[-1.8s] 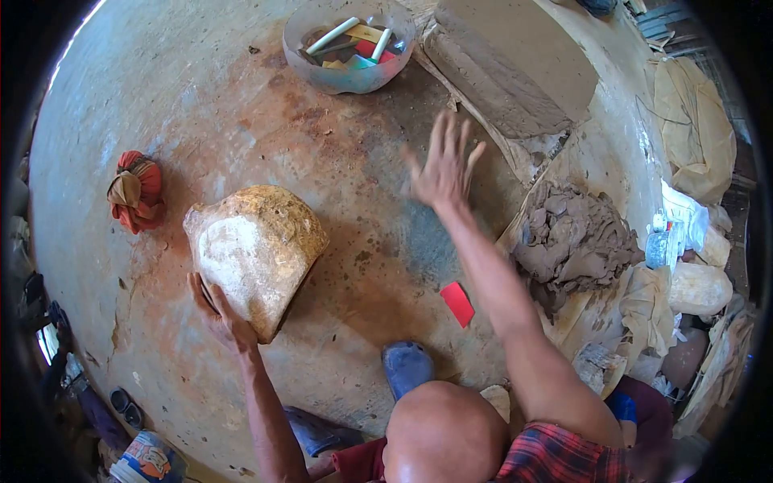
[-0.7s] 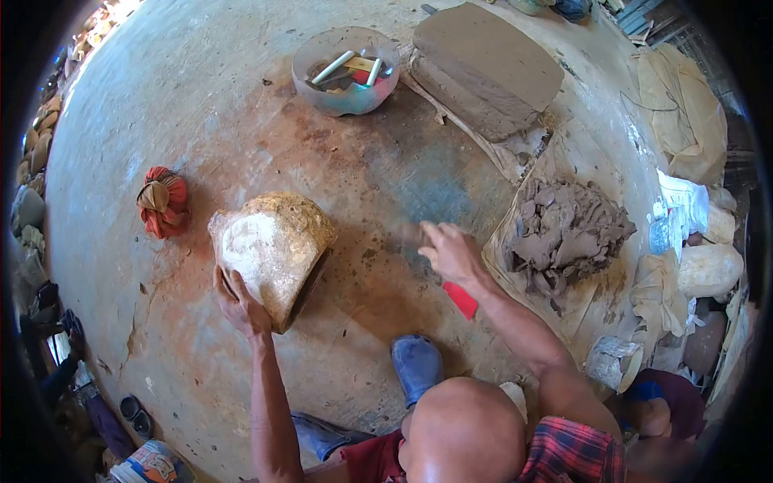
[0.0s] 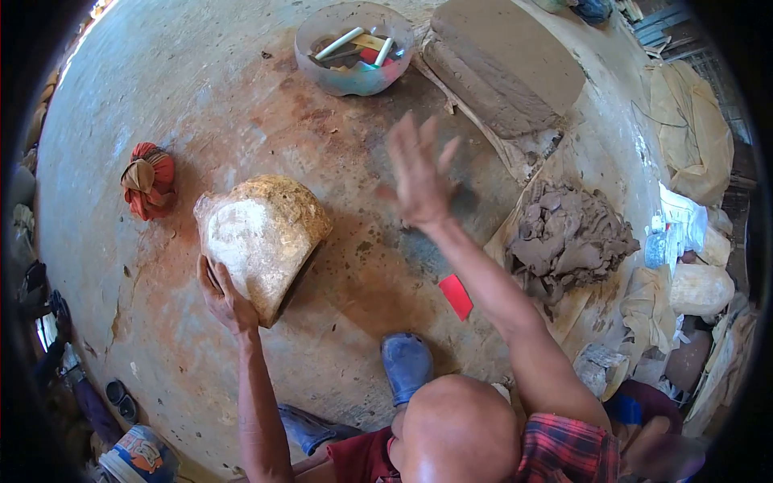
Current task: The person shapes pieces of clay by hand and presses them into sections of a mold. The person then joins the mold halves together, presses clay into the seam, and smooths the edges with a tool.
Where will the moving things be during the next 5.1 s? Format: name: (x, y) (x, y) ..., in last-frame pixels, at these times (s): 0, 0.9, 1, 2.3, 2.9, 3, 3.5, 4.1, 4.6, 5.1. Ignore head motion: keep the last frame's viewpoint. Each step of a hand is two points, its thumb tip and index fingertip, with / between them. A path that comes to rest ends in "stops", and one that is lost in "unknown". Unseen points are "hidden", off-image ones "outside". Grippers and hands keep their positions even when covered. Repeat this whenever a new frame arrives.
oblong piece of brown clay: (435, 199) (423, 202) (427, 204) (437, 192) (426, 207) (425, 207) (425, 206) (426, 211) (430, 207) (384, 298)
left hand: (216, 264)/(202, 255) (217, 272)/(204, 265) (215, 263)/(202, 256) (213, 268)/(203, 259) (212, 269)/(203, 258) (211, 268)/(203, 258) (213, 270)/(206, 263) (214, 265)/(201, 261) (219, 271)/(196, 266) (324, 301)/(388, 272)
right hand: (375, 188)/(407, 124) (411, 149)/(442, 94) (407, 152)/(429, 101) (360, 209)/(373, 146) (400, 169)/(423, 118) (407, 158)/(431, 113) (382, 186)/(403, 133) (425, 171)/(452, 144) (450, 184)/(455, 169) (414, 314)/(422, 272)

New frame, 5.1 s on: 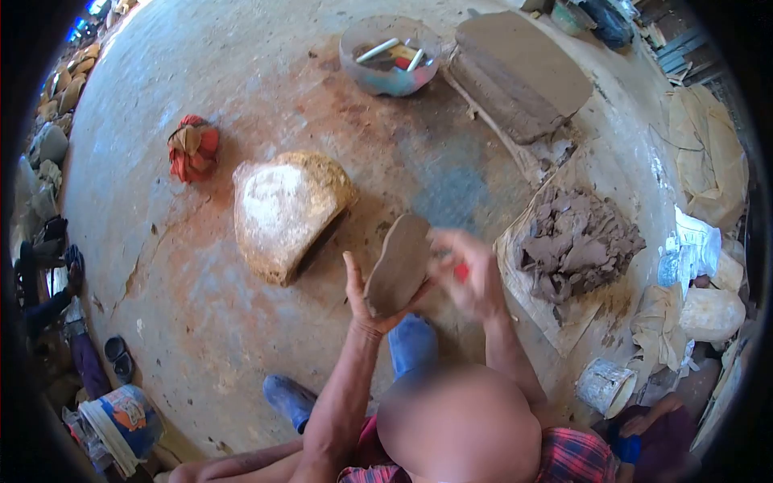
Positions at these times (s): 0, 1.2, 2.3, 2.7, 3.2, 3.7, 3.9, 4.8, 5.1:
oblong piece of brown clay: (397, 266) (320, 249) (321, 250) (320, 246) (322, 245) (322, 244) (320, 245) (317, 253) (317, 253)
left hand: (342, 255)/(404, 242) (309, 279)/(295, 278) (303, 274)/(278, 248) (306, 272)/(280, 246) (308, 268)/(288, 242) (310, 262)/(291, 237) (311, 260)/(292, 235) (315, 269)/(292, 234) (311, 281)/(275, 244)
right hand: (422, 266)/(433, 232) (347, 228)/(351, 210) (349, 222)/(336, 177) (350, 220)/(326, 181) (345, 220)/(313, 195) (338, 226)/(310, 200) (337, 234)/(310, 204) (316, 252)/(313, 203) (330, 245)/(328, 184)

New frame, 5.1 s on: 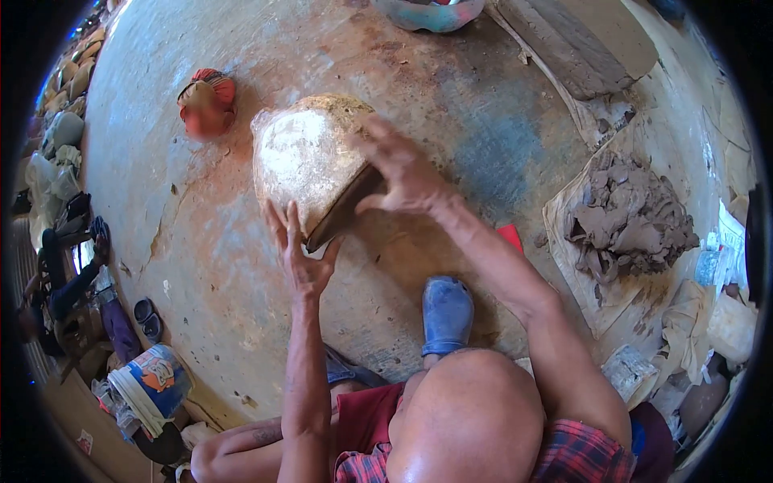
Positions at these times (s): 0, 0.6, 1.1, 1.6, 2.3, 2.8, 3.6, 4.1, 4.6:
left hand: (339, 240)/(296, 201) (334, 234)/(285, 208) (338, 231)/(285, 205) (339, 227)/(294, 197) (344, 224)/(295, 194) (347, 219)/(297, 192) (335, 237)/(299, 194) (328, 236)/(292, 198) (325, 237)/(295, 201)
right hand: (360, 200)/(356, 132) (379, 178)/(373, 115) (380, 168)/(347, 133) (373, 167)/(339, 147) (373, 168)/(334, 155) (361, 182)/(330, 162) (352, 210)/(330, 167) (369, 193)/(347, 149) (383, 174)/(359, 124)

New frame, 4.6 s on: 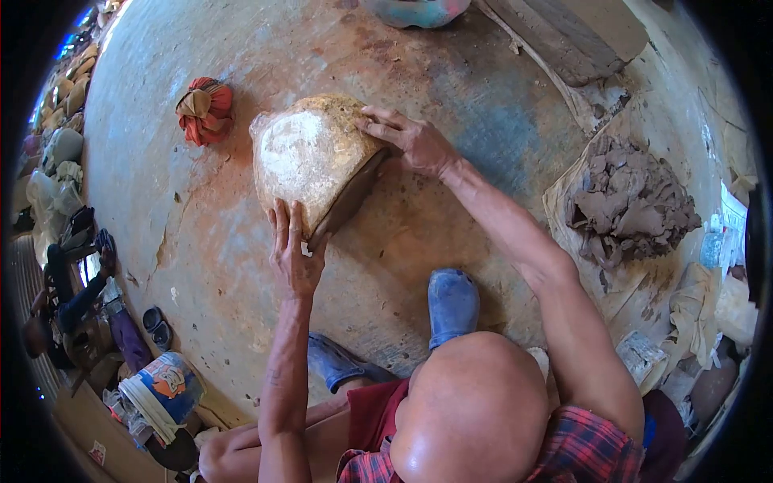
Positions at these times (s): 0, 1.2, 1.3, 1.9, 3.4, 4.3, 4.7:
oblong piece of brown clay: (349, 200) (365, 177) (364, 174) (367, 156) stops
left hand: (328, 235)/(296, 201) (347, 215)/(311, 193) (352, 211)/(314, 191) (295, 160)/(253, 152) (299, 159)/(271, 147) stops
right hand: (381, 170)/(354, 122) (377, 140)/(349, 108) (374, 129)/(341, 101) (371, 103)/(363, 88) (383, 150)/(382, 140) (391, 186)/(389, 172) (388, 208)/(391, 193)

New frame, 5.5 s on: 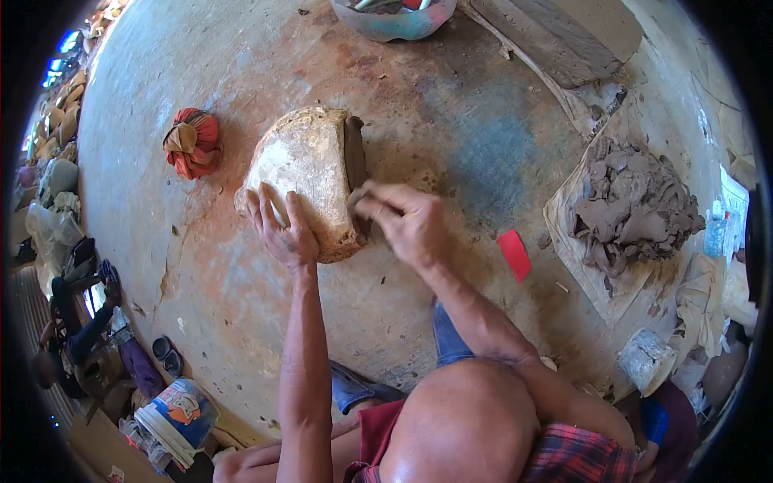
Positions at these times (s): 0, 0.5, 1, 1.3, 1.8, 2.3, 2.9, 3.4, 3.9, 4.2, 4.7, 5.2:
yellowish-white plaster mold: hidden hidden (304, 181) (305, 182) (309, 181) (305, 184) (292, 170) (301, 171) (311, 176) (312, 174) (317, 174) (311, 177)
oblong piece of brown clay: (356, 167) (358, 187) (356, 180) (357, 180) (357, 188) (358, 187) (353, 179) (357, 182) (357, 192) stops
red plastic scraper: (515, 255) (515, 255) (515, 255) (515, 255) (515, 255) (511, 235) (381, 4) (393, 95) (367, 147) (369, 170) (361, 256) (365, 129)
small scrap of clay: (358, 199) (352, 162) (347, 126) (370, 105) hidden hidden hidden hidden hidden hidden hidden hidden
right hand: (363, 207)/(368, 187) (354, 162)/(361, 148) (348, 119)/(353, 112) (371, 98)/(375, 94) (684, 213)/(701, 206) (519, 236)/(522, 227) outside (397, 104)/(399, 99) (388, 159)/(375, 140) (387, 189)/(375, 169) (382, 256)/(371, 241) (377, 140)/(373, 131)

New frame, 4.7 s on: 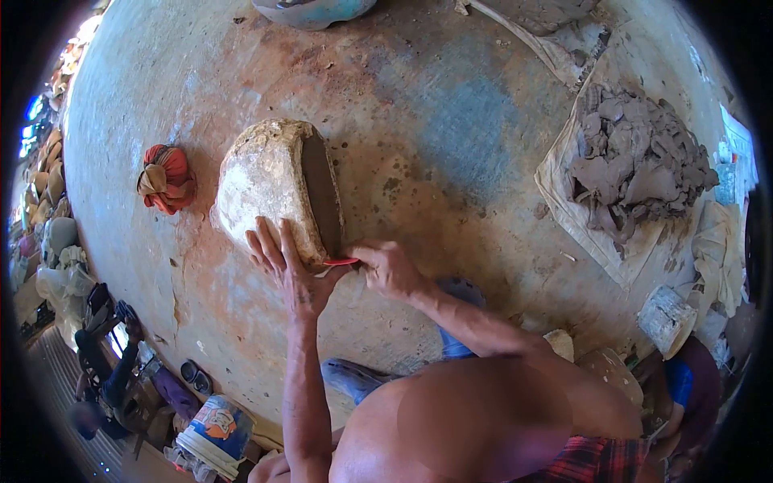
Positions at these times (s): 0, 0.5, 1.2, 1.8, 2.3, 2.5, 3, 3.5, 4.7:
red plastic scraper: (342, 262) (317, 130) (336, 262) (331, 200) (345, 151) (309, 127) (338, 271) (333, 221) (476, 216)
left hand: (349, 260)/(280, 219) (347, 265)/(285, 218) (347, 260)/(282, 219) (346, 262)/(282, 218) (338, 267)/(283, 219) (338, 266)/(281, 218) (342, 260)/(285, 218) (339, 262)/(282, 218) (206, 229)/(223, 220)
right hand: (363, 257)/(348, 245) (333, 138)/(326, 130) (361, 253)/(339, 243) (355, 209)/(337, 188) (353, 162)/(349, 157) (325, 139)/(319, 135) (364, 257)/(341, 242) (356, 231)/(337, 211) (678, 177)/(700, 166)

